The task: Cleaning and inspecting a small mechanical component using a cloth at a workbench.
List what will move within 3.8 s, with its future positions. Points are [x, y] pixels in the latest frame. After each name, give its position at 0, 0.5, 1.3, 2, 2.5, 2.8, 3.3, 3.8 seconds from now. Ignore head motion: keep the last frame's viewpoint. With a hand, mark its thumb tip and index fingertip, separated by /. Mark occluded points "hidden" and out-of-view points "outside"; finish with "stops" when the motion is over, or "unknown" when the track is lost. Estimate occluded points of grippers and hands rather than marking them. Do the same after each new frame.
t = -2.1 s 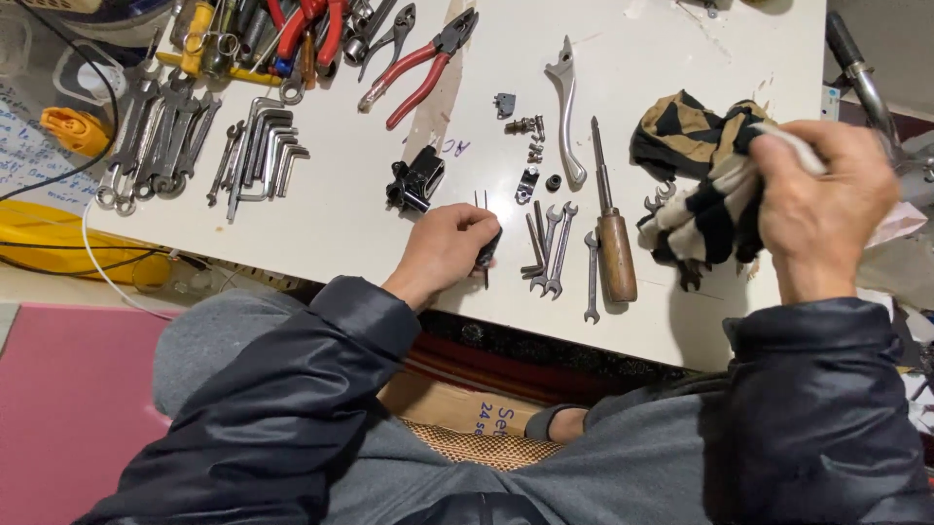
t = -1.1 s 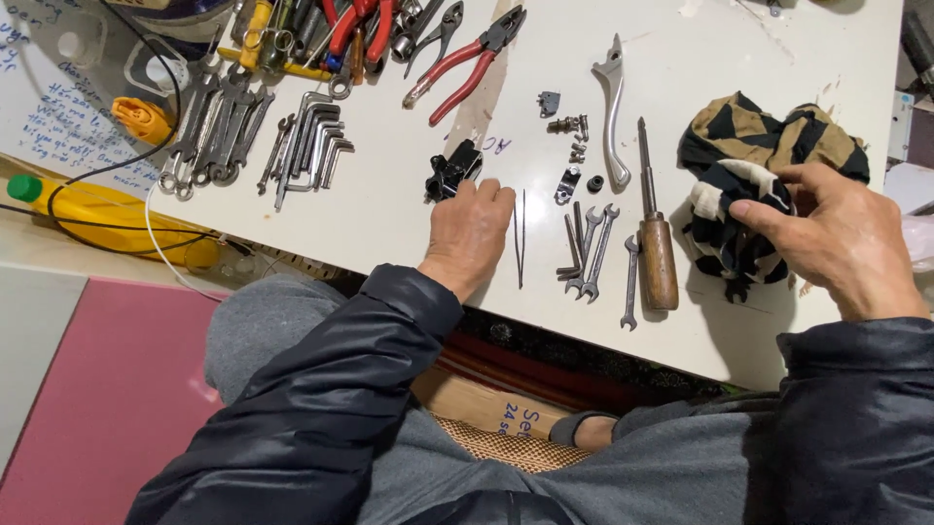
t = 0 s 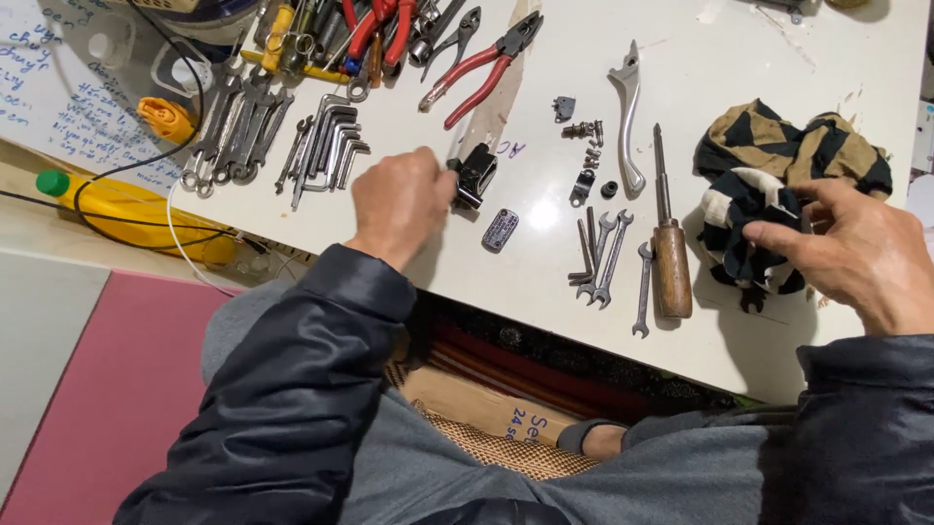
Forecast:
black and white striped cloth: [750, 230] [744, 227] [767, 219] [755, 225] [795, 193] [716, 201] [720, 206] [690, 202]
metal tweezers: [454, 149] [424, 180] stops
small black clamp bracket: [582, 188] [582, 188] [582, 188] [588, 185] [624, 182] hidden hidden hidden
left hand: [450, 170]/[431, 193] [413, 199]/[400, 209] [578, 206]/[566, 196] [587, 204]/[572, 190] [622, 168]/[623, 176] [653, 188]/[652, 195] [672, 195]/[677, 202] [658, 180]/[659, 193]
right hand: [743, 221]/[802, 180] [729, 233]/[784, 185] [784, 214]/[821, 185] [783, 225]/[796, 189] [825, 169]/[832, 162] [741, 206]/[733, 163] [733, 157]/[744, 148] [675, 202]/[699, 141]

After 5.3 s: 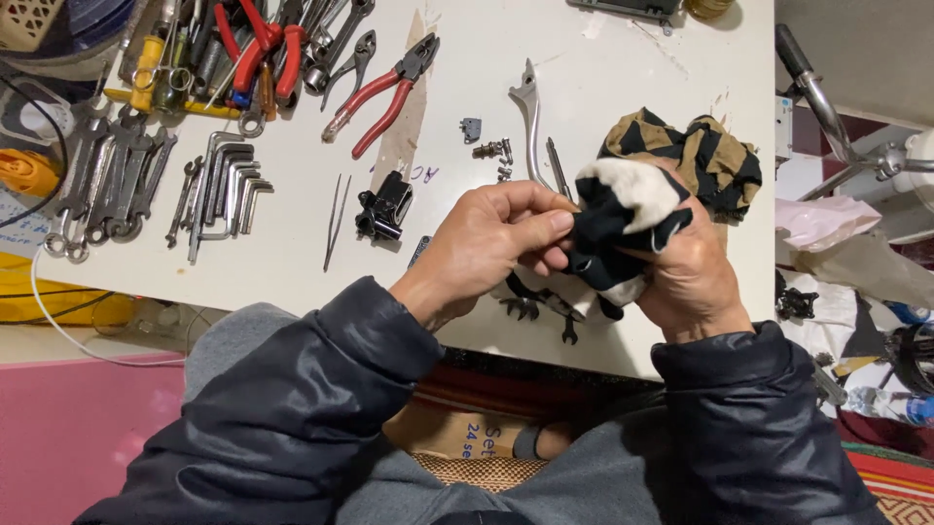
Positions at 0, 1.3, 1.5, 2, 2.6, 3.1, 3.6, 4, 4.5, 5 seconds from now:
black and white striped cloth: [619, 230] [601, 222] [640, 223] [600, 240] [605, 235] [601, 238] [612, 225] [601, 233] [613, 219] [581, 234]
small black clamp bracket: hidden [570, 222] [569, 217] hidden hidden hidden [565, 220] [549, 198] [549, 208] hidden
left hand: [569, 218]/[576, 217] [565, 209]/[570, 214] [557, 200]/[554, 188] [562, 218]/[561, 212] [564, 223]/[560, 216] [554, 212]/[554, 206] [583, 239]/[563, 204] [559, 208]/[538, 181] [547, 230]/[549, 176] [528, 236]/[556, 196]
right hand: [632, 206]/[636, 179] [595, 219]/[610, 192] [659, 183]/[668, 171] [593, 223]/[614, 195] [582, 218]/[601, 188] [592, 228]/[608, 191] [597, 208]/[605, 190] [579, 214]/[605, 196] [599, 193]/[607, 181] [569, 233]/[568, 218]

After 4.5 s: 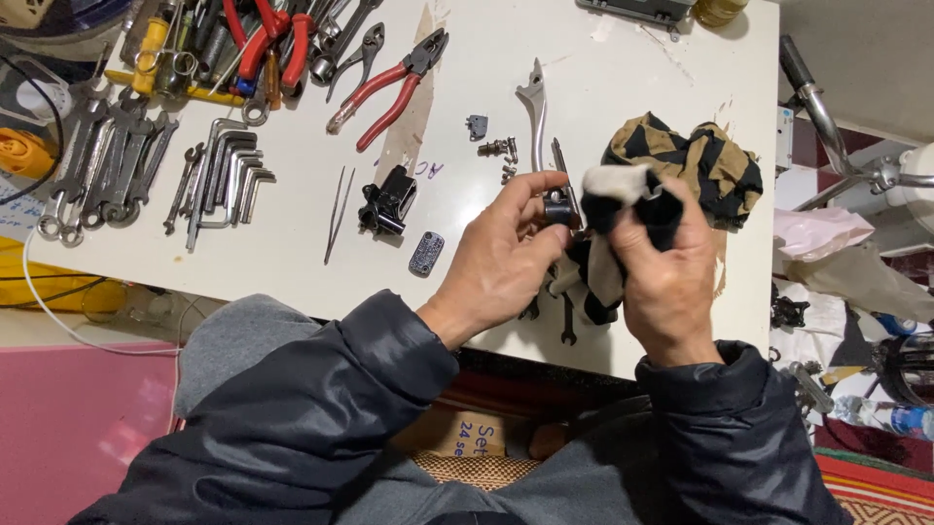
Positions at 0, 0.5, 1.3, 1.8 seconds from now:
black and white striped cloth: [623, 222] [589, 236] [598, 226] [586, 243]
left hand: [556, 231]/[559, 177] [536, 236]/[565, 197] [555, 233]/[572, 202] [551, 238]/[586, 211]
right hand: [611, 195]/[619, 183] [577, 234]/[577, 220] [569, 234]/[571, 208] [579, 245]/[563, 230]

